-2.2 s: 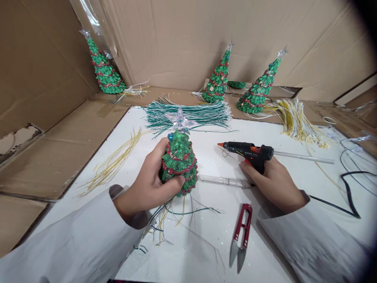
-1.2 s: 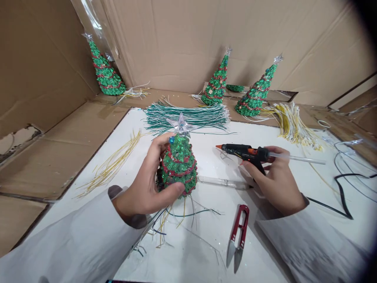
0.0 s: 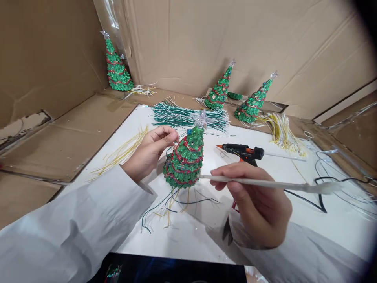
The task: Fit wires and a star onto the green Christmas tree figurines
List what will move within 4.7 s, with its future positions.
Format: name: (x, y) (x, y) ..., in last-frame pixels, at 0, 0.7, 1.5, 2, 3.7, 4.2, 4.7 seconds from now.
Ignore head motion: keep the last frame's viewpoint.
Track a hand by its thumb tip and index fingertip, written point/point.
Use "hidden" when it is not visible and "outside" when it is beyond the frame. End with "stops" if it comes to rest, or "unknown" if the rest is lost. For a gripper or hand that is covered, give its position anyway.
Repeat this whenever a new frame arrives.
long white tape-wrapped knife tool: (265, 184) (258, 173) (251, 171) (245, 167) (223, 161) (235, 163) (245, 170)
left hand: (182, 134)/(176, 140) (186, 137)/(179, 143) (187, 140)/(180, 145) (188, 140)/(180, 145) (187, 142)/(179, 144) (185, 167)/(168, 157) (188, 175)/(176, 176)
right hand: (229, 184)/(227, 176) (215, 171)/(206, 169) (227, 170)/(221, 164) (226, 166)/(219, 162) (220, 159)/(215, 161) (239, 159)/(231, 162) (245, 172)/(236, 168)

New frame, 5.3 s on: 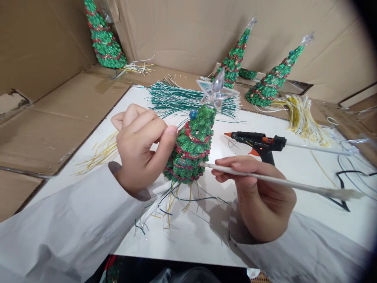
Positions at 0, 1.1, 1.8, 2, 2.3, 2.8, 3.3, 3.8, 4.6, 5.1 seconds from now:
long white tape-wrapped knife tool: (274, 181) (247, 157) (257, 162) (244, 158) (245, 156) (260, 165) (263, 177) (263, 190) (244, 178) (252, 175)
right hand: (242, 175)/(235, 167) (238, 156)/(229, 154) (242, 160)/(233, 156) (237, 156)/(226, 154) (240, 154)/(230, 153) (241, 166)/(234, 159) (235, 173)/(227, 161) (229, 183)/(222, 167) (228, 181)/(219, 163) (234, 179)/(226, 166)

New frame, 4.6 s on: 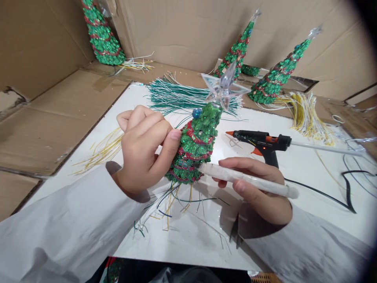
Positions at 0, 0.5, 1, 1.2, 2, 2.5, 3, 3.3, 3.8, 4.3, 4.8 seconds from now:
long white tape-wrapped knife tool: (247, 180) (256, 177) (255, 177) (254, 176) (250, 172) (244, 170) (253, 174) (245, 171) (249, 174) (256, 178) (257, 179)
right hand: (231, 182)/(221, 163) (237, 180)/(229, 167) (234, 176)/(226, 164) (234, 176)/(225, 164) (237, 173)/(226, 161) (233, 169)/(222, 161) (238, 173)/(227, 161) (233, 170)/(223, 160) (235, 173)/(224, 161) (236, 176)/(227, 163) (238, 177)/(228, 165)

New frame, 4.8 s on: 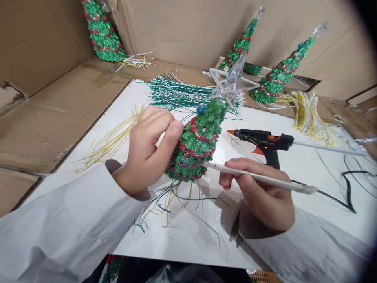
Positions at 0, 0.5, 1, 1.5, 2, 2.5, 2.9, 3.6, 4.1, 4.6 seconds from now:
green Christmas tree figurine with clear star: (197, 141) (195, 141) (197, 142) (198, 142) (197, 142) (197, 142) (198, 141) (197, 145) (204, 159) (204, 158)
long white tape-wrapped knife tool: (259, 178) (259, 177) (265, 183) (267, 185) (267, 184) (258, 170) (254, 166) (303, 172) (241, 215) (217, 203)
left hand: (183, 124)/(174, 149) (185, 117)/(173, 140) (189, 120)/(175, 141) (190, 121)/(175, 140) (191, 122)/(175, 141) (190, 120)/(176, 141) (189, 120)/(176, 140) (191, 121)/(177, 138) (193, 137)/(187, 154) (188, 140)/(188, 158)
right hand: (240, 176)/(230, 164) (239, 176)/(229, 163) (237, 181)/(227, 167) (237, 182)/(227, 167) (238, 181)/(227, 166) (241, 167)/(228, 157) (240, 164)/(224, 158) (271, 168)/(255, 185) (212, 176)/(212, 180) (212, 180)/(208, 185)

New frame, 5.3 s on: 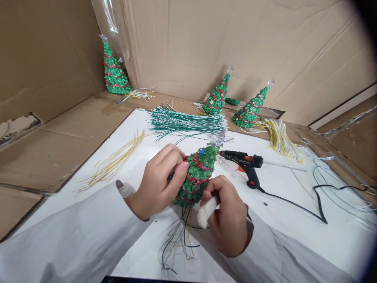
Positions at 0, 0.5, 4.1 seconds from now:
green Christmas tree figurine with clear star: (197, 174) (172, 161) (172, 161)
long white tape-wrapped knife tool: (209, 208) (242, 249) (270, 182)
left hand: (185, 162)/(182, 175) (212, 212)/(198, 203) (254, 232)/(270, 230)
right hand: (207, 193)/(206, 201) (213, 214)/(207, 218) (244, 178)/(236, 176)

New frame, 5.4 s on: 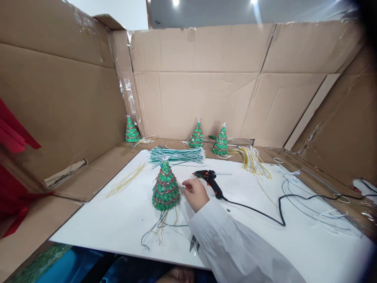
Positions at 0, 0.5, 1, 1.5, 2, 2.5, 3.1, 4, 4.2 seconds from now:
green Christmas tree figurine with clear star: (166, 187) (165, 188) (172, 189) (173, 187) (172, 186) (172, 186) (171, 185) (170, 181) (170, 181)
thin yellow and white LED wire: hidden hidden hidden hidden hidden (142, 158) (141, 155) (151, 183) (175, 192)
right hand: (180, 184)/(181, 181) (168, 204)/(171, 175) (161, 204)/(178, 178) (165, 201)/(179, 178) (166, 201)/(178, 178) (166, 200)/(178, 177) (167, 200)/(178, 176) (172, 209)/(167, 215) (189, 187)/(181, 193)

